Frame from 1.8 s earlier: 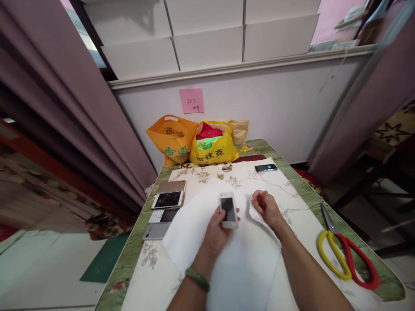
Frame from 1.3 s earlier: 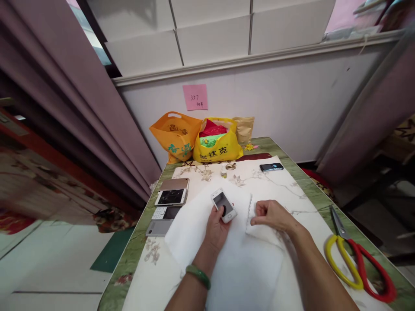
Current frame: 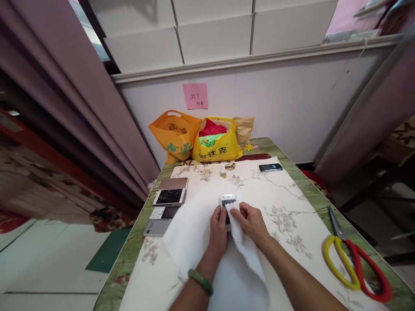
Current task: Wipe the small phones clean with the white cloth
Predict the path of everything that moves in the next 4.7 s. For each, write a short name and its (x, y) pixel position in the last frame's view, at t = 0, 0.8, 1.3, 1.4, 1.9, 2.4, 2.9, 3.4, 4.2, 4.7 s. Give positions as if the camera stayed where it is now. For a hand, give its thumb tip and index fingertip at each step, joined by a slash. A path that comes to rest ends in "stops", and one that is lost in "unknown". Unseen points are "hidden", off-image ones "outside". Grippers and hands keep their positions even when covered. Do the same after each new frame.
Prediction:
small white smartphone: (229, 210) (239, 220) (223, 209) (221, 208) (236, 217) (240, 207) (227, 202) (237, 212) (231, 211) (239, 220)
white cloth: (224, 246) (222, 247) (222, 245) (222, 244) (220, 243) (214, 236) (219, 240) (224, 241) stops
left hand: (226, 209)/(229, 210) (238, 215)/(241, 215) (218, 206)/(224, 207) (217, 206)/(223, 207) (233, 211)/(237, 214) (243, 218)/(239, 224) (229, 210)/(230, 215) (233, 212)/(232, 217) (230, 213)/(231, 214) (239, 215)/(239, 208)
right hand: (233, 211)/(243, 219) (245, 201)/(246, 210) (229, 216)/(238, 223) (229, 218)/(238, 224) (240, 204)/(243, 212) (247, 199)/(246, 203) (247, 201)/(243, 209) (252, 198)/(246, 204) (257, 196)/(248, 200) (242, 203)/(242, 211)

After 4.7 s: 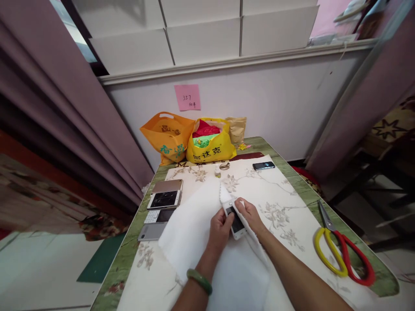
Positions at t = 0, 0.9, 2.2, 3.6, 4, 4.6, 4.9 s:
small white smartphone: (234, 219) (237, 216) (228, 209) (226, 207) (228, 207) (231, 206) (222, 201)
white cloth: (219, 242) (219, 242) hidden (219, 242) (218, 242) (214, 242) (210, 243)
left hand: (234, 214)/(235, 207) (238, 219)/(236, 226) (233, 213)/(231, 214) (230, 213)/(230, 209) unknown
right hand: (237, 202)/(237, 210) (245, 196)/(243, 201) unknown

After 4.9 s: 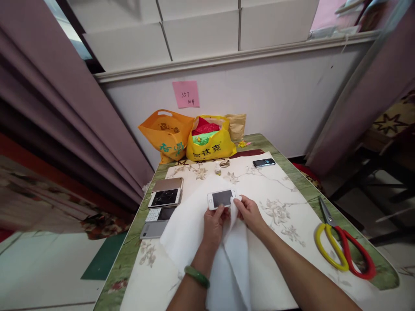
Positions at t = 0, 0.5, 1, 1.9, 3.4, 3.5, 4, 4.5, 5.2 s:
small white smartphone: (222, 199) (222, 200) (225, 209) hidden (228, 206) (228, 204) (221, 202) (224, 211) (218, 203)
right hand: (236, 199)/(239, 207) (235, 199)/(237, 204) (246, 192)/(244, 199) (234, 203)/(238, 211) (242, 194)/(241, 199) (242, 194)/(240, 198) (239, 197)/(241, 199) (238, 199)/(241, 190) (237, 199)/(240, 192)

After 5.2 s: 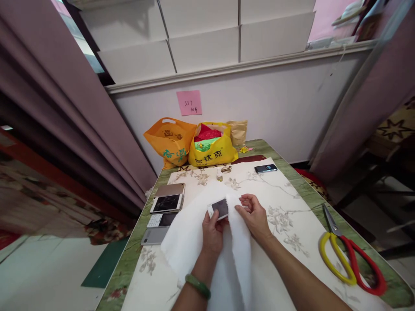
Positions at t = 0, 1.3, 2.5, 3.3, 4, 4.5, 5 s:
small white smartphone: (220, 210) (231, 217) (238, 220) (228, 210) (226, 207) (234, 209) (231, 212)
left hand: (219, 211)/(218, 207) (234, 218)/(231, 217) (237, 222)/(233, 206) (229, 214)/(225, 208) (222, 211)/(217, 205) (235, 219)/(229, 204) (229, 215)/(223, 202)
right hand: (238, 206)/(242, 199) (244, 202)/(240, 210) (245, 201)/(242, 206) (241, 204)/(242, 211) (237, 210)/(240, 217) (242, 204)/(240, 210) (255, 196)/(252, 205)

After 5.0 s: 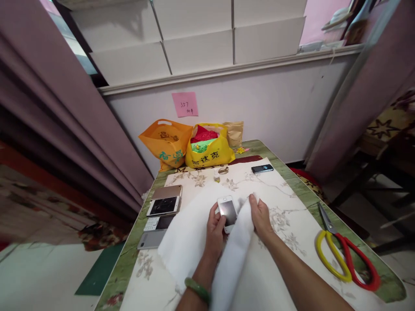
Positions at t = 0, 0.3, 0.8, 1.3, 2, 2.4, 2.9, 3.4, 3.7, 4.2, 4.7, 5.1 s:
small white smartphone: (228, 213) (221, 215) (219, 211) (213, 212) (216, 211) (216, 211) (214, 214) (213, 217) (216, 206) (216, 213) (224, 208) (219, 209)
white cloth: (211, 244) (211, 245) (213, 243) (212, 249) (210, 248) (202, 248) (203, 238) (205, 233) (205, 235) (204, 236) stops
left hand: (226, 216)/(220, 203) (216, 214)/(218, 210) (217, 213)/(216, 207) (212, 212)/(212, 204) (205, 208)/(213, 203) (205, 208)/(214, 204) (207, 209)/(218, 207) (214, 208)/(221, 207) (212, 207)/(222, 207) (215, 208)/(222, 207) (222, 213)/(224, 203) (222, 215)/(220, 203)
right hand: (252, 197)/(248, 205) (250, 199)/(246, 208) (260, 200)/(259, 203) (261, 205)/(269, 204) (249, 216)/(257, 222) (241, 211)/(246, 195) (216, 216)/(215, 209) (224, 211)/(221, 203) (218, 222)/(214, 219) (225, 211)/(222, 207) (235, 202)/(232, 196) (230, 205)/(230, 200)

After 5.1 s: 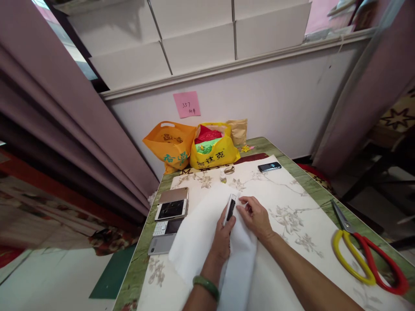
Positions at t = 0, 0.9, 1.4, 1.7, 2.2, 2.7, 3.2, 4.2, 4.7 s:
small white smartphone: (230, 211) (229, 220) (230, 216) (229, 218) (230, 219) (232, 219) (230, 220) (232, 212) (237, 216)
white cloth: (215, 242) (215, 244) (214, 244) (213, 248) (214, 251) (214, 250) (213, 249) (214, 241) (216, 244)
left hand: (233, 218)/(230, 205) (227, 222)/(230, 218) (226, 221)/(230, 217) (229, 225)/(233, 214) (229, 225)/(234, 215) (228, 226)/(234, 214) (227, 228)/(233, 217) (229, 221)/(228, 206) (242, 227)/(234, 209)
right hand: (241, 206)/(241, 201) (233, 226)/(225, 220) (234, 223)/(224, 217) (240, 204)/(233, 199) (240, 205)/(233, 201) (241, 206)/(235, 202) (238, 212)/(231, 207) (250, 202)/(244, 199) (254, 206)/(248, 204)

